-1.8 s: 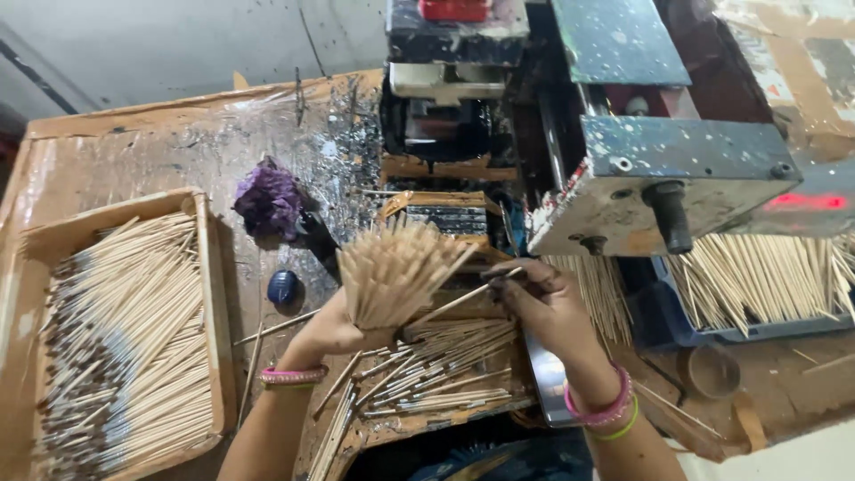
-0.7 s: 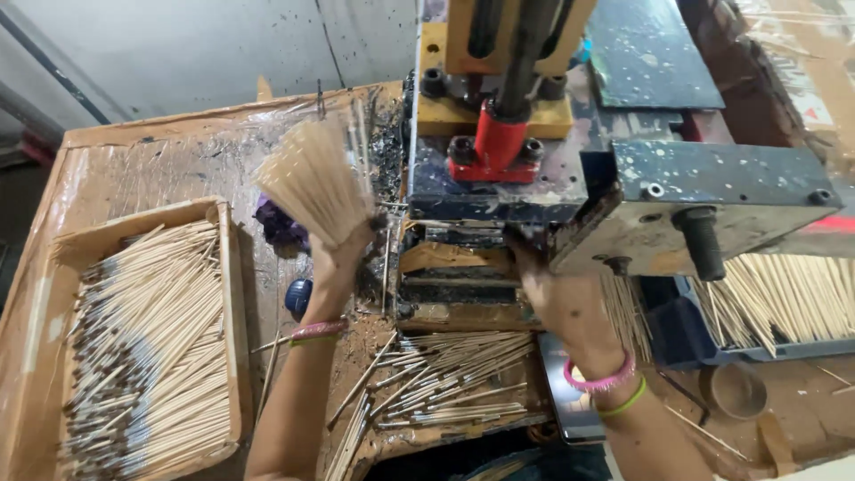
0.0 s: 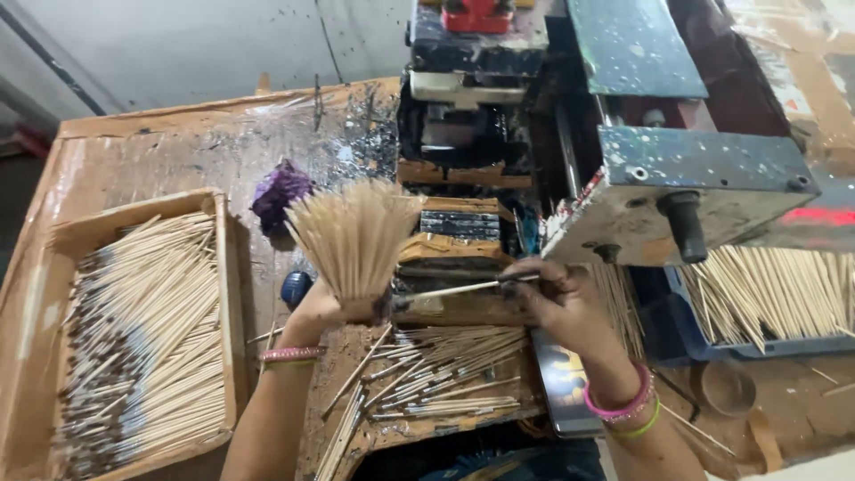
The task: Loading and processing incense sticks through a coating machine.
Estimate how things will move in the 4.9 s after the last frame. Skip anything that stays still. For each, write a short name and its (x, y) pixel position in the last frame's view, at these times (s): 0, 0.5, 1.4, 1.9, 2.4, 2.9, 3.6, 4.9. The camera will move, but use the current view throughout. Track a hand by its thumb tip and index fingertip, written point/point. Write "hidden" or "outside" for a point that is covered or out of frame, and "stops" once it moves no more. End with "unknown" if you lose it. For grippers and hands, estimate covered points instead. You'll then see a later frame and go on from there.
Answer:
fanned bundle of wooden sticks: (353, 240) (341, 140) (286, 251) (348, 221) (342, 146) (327, 170) (427, 282) (310, 200)
single wooden stick: (465, 289) (445, 199) (621, 297) hidden hidden hidden hidden hidden
single wooden stick: hidden hidden (336, 234) (467, 276) (449, 203) hidden hidden hidden
left hand: (373, 302)/(380, 269) (378, 196)/(375, 185) (337, 288)/(334, 285) (376, 281)/(378, 248) (381, 202)/(378, 189) (371, 218)/(366, 203) (422, 337)/(432, 318) (347, 249)/(353, 231)
right hand: (514, 287)/(506, 270) (518, 239)/(495, 208) (616, 310)/(622, 293) (520, 278)/(509, 263) (520, 248)/(497, 214) (531, 235)/(517, 211) (512, 282)/(503, 271) (511, 262)/(502, 245)

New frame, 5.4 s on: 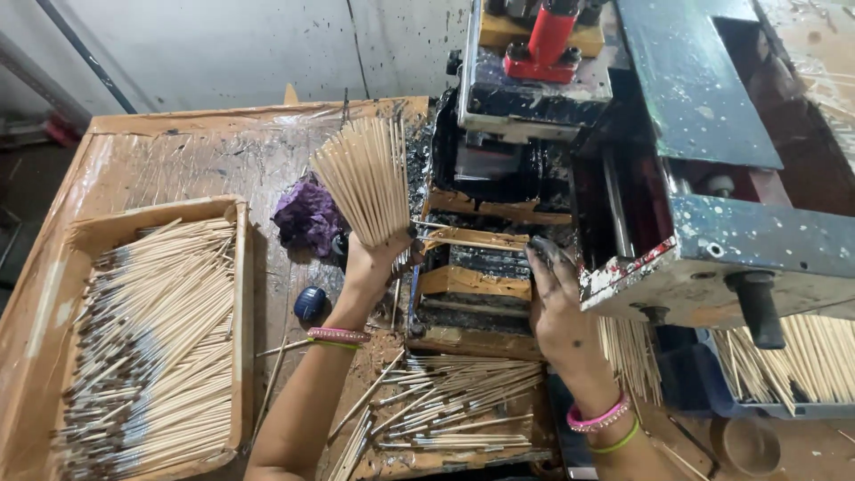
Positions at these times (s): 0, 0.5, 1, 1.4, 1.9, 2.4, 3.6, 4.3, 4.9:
fanned bundle of wooden sticks: (367, 183) (377, 187) (371, 186) (294, 288) (362, 269) (373, 187) (448, 340) (374, 180) (330, 229)
single wooden stick: (474, 243) (482, 248) (573, 311) (655, 367) hidden hidden hidden hidden hidden
single wooden stick: hidden hidden hidden (358, 267) (484, 337) (474, 253) hidden hidden hidden
single wooden stick: hidden hidden hidden hidden hidden hidden (515, 363) (504, 317) (495, 279)
left hand: (409, 233)/(408, 227) (413, 237)/(412, 229) (409, 237)/(408, 227) (361, 327)/(363, 326) (395, 336)/(399, 312) (409, 244)/(409, 236) (437, 386)/(452, 342) (412, 235)/(409, 227) (378, 271)/(380, 271)
right hand: (550, 290)/(529, 249) (539, 291)/(535, 261) (550, 298)/(538, 269) (646, 374)/(652, 356) (548, 347)/(543, 330) (545, 303)/(526, 271) (558, 361)/(552, 339) (542, 298)/(531, 263) (580, 322)/(577, 308)

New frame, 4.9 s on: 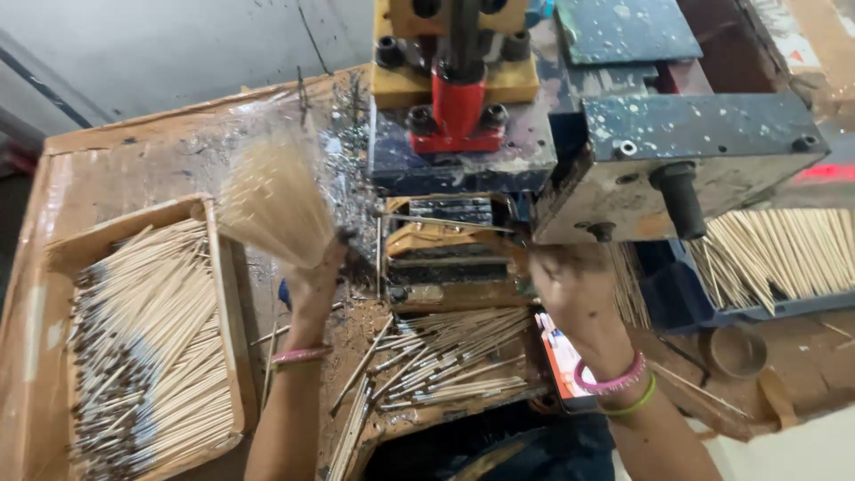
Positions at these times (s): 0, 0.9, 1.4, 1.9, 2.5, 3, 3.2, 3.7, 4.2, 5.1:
fanned bundle of wooden sticks: (277, 203) (315, 162) (324, 143) (267, 247) (309, 196) (325, 149) (329, 144) (264, 248) (370, 256) (328, 144)
single wooden stick: hidden (431, 207) (510, 230) (599, 256) hidden hidden hidden hidden hidden hidden
single wooden stick: hidden hidden hidden (324, 220) (436, 243) (506, 253) (535, 257) (611, 268) hidden hidden
single wooden stick: hidden hidden hidden hidden hidden hidden hidden (323, 219) (484, 288) (571, 271)
left hand: (337, 237)/(341, 237) (362, 219)/(356, 201) (370, 191)/(367, 182) (328, 280)/(327, 277) (358, 254)/(357, 237) (379, 193)/(373, 186) (377, 193)/(374, 185) (329, 285)/(330, 282) (402, 301)/(409, 272) (373, 192)/(370, 181)
right hand: (543, 251)/(538, 238) (500, 214)/(470, 194) (507, 219)/(495, 197) (595, 261)/(596, 245) (506, 254)/(491, 238) (516, 226)/(495, 193) (524, 228)/(508, 200) (592, 262)/(595, 250) (538, 280)/(528, 268) (523, 224)/(507, 194)

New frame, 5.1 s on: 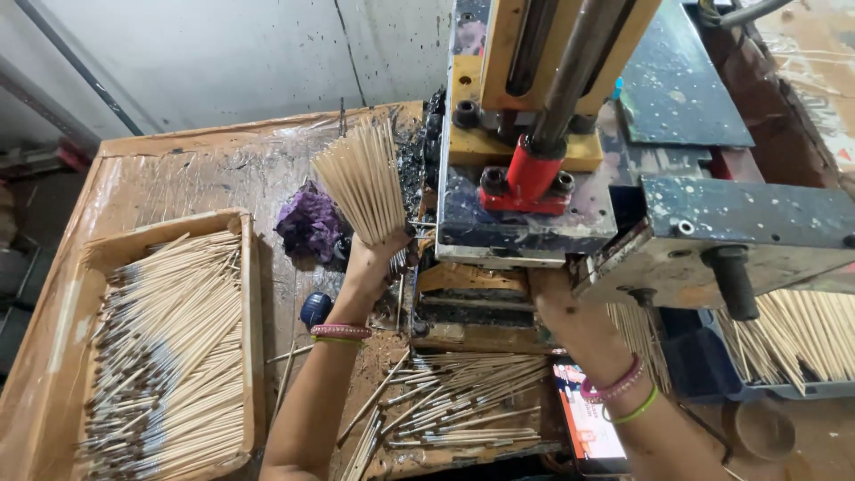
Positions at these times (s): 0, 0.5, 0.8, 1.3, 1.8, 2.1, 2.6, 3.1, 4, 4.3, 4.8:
fanned bundle of wooden sticks: (363, 183) (280, 298) (465, 347) (368, 185) (361, 180) (313, 235) (444, 335) (374, 182) (317, 250) (430, 343) (354, 184)
single wooden stick: (605, 341) (653, 336) hidden hidden hidden hidden hidden hidden hidden hidden hidden
single wooden stick: hidden (348, 267) (525, 364) (474, 237) (497, 257) (511, 270) hidden hidden hidden hidden hidden
single wooden stick: hidden hidden hidden hidden hidden hidden (522, 352) (479, 235) (573, 287) hidden hidden
single wooden stick: hidden hidden hidden hidden hidden hidden hidden hidden hidden (510, 340) (472, 238)
left hand: (403, 235)/(400, 223) (340, 325)/(341, 321) (453, 388)/(470, 354) (412, 231)/(408, 224) (404, 229)/(401, 221) (370, 269)/(362, 267) (442, 380)/(457, 343) (416, 225)/(412, 219) (382, 288)/(363, 273) (444, 380)/(448, 338) (408, 234)/(401, 222)
right hand: (558, 286)/(544, 253) (648, 343)/(654, 326) (569, 361)/(556, 338) (548, 270)/(517, 240) (551, 282)/(537, 259) (587, 308)/(582, 286) (572, 352)/(564, 330) (555, 266)/(526, 234) (609, 319)/(605, 297) (613, 362)/(616, 330) (548, 263)/(525, 240)

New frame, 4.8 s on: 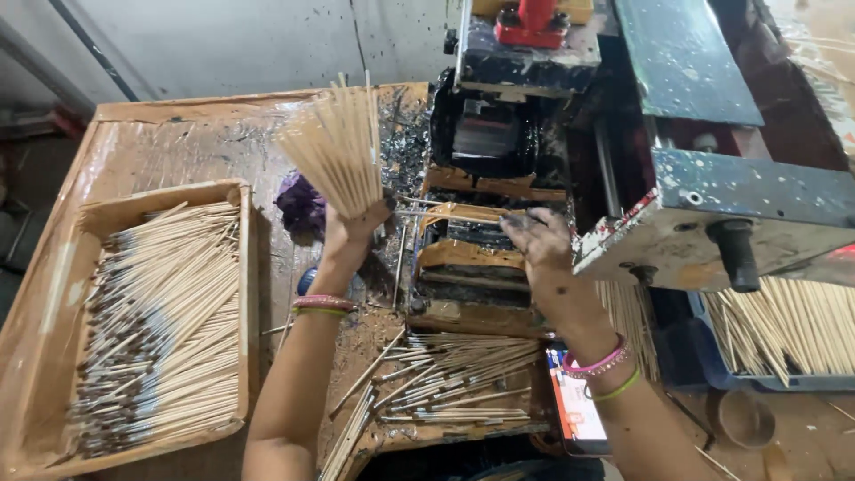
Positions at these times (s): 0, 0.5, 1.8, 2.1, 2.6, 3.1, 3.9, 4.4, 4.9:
fanned bundle of wooden sticks: (337, 154) (353, 154) (353, 157) (372, 152) (363, 153) (364, 295) (369, 149) (362, 158) (363, 287)
single wooden stick: hidden hidden hidden hidden hidden (442, 291) (472, 210) hidden hidden
left hand: (389, 209)/(383, 196) (394, 205)/(392, 201) (401, 212)/(395, 201) (413, 202)/(408, 196) (403, 200)/(397, 197) (398, 326)/(401, 312) (411, 198)/(412, 193) (402, 204)/(401, 189) (403, 338)/(405, 290)
right hand: (523, 247)/(502, 222) (530, 264)/(518, 240) (536, 252)/(527, 219) (533, 252)/(519, 221) (527, 268)/(519, 242) (594, 346)/(606, 317) (542, 255)/(525, 211) (556, 258)/(547, 237) (604, 338)/(614, 311)

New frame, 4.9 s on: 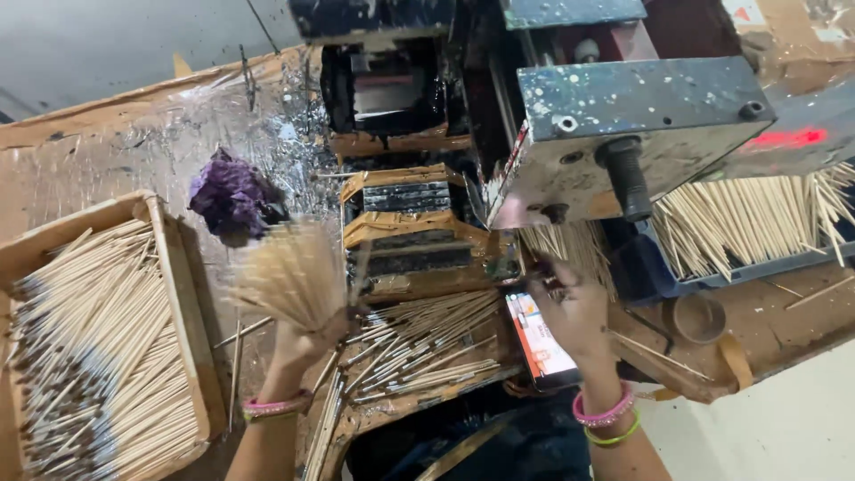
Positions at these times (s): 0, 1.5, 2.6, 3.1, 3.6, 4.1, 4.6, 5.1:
fanned bundle of wooden sticks: (289, 278) (260, 196) (271, 128) (264, 132) (262, 273) (265, 156) (285, 128) (255, 187)
single wooden stick: (361, 267) (410, 203) hidden hidden hidden hidden hidden hidden
single wooden stick: hidden (307, 170) (380, 166) hidden hidden hidden hidden hidden
single wooden stick: hidden hidden hidden hidden (340, 252) (392, 195) (385, 167) (410, 188)
left hand: (343, 321)/(336, 273) (315, 232)/(307, 221) (323, 166)/(320, 161) (317, 179)/(312, 173) (321, 295)/(322, 284) (325, 203)/(316, 188) (333, 168)/(331, 162) (312, 221)/(303, 204)
right hand: (537, 280)/(543, 251) (493, 235)/(483, 209) (452, 191)/(421, 162) (469, 200)/(456, 176) (546, 264)/(549, 245) (463, 214)/(443, 191) (452, 194)/(431, 162) (487, 213)/(489, 203)

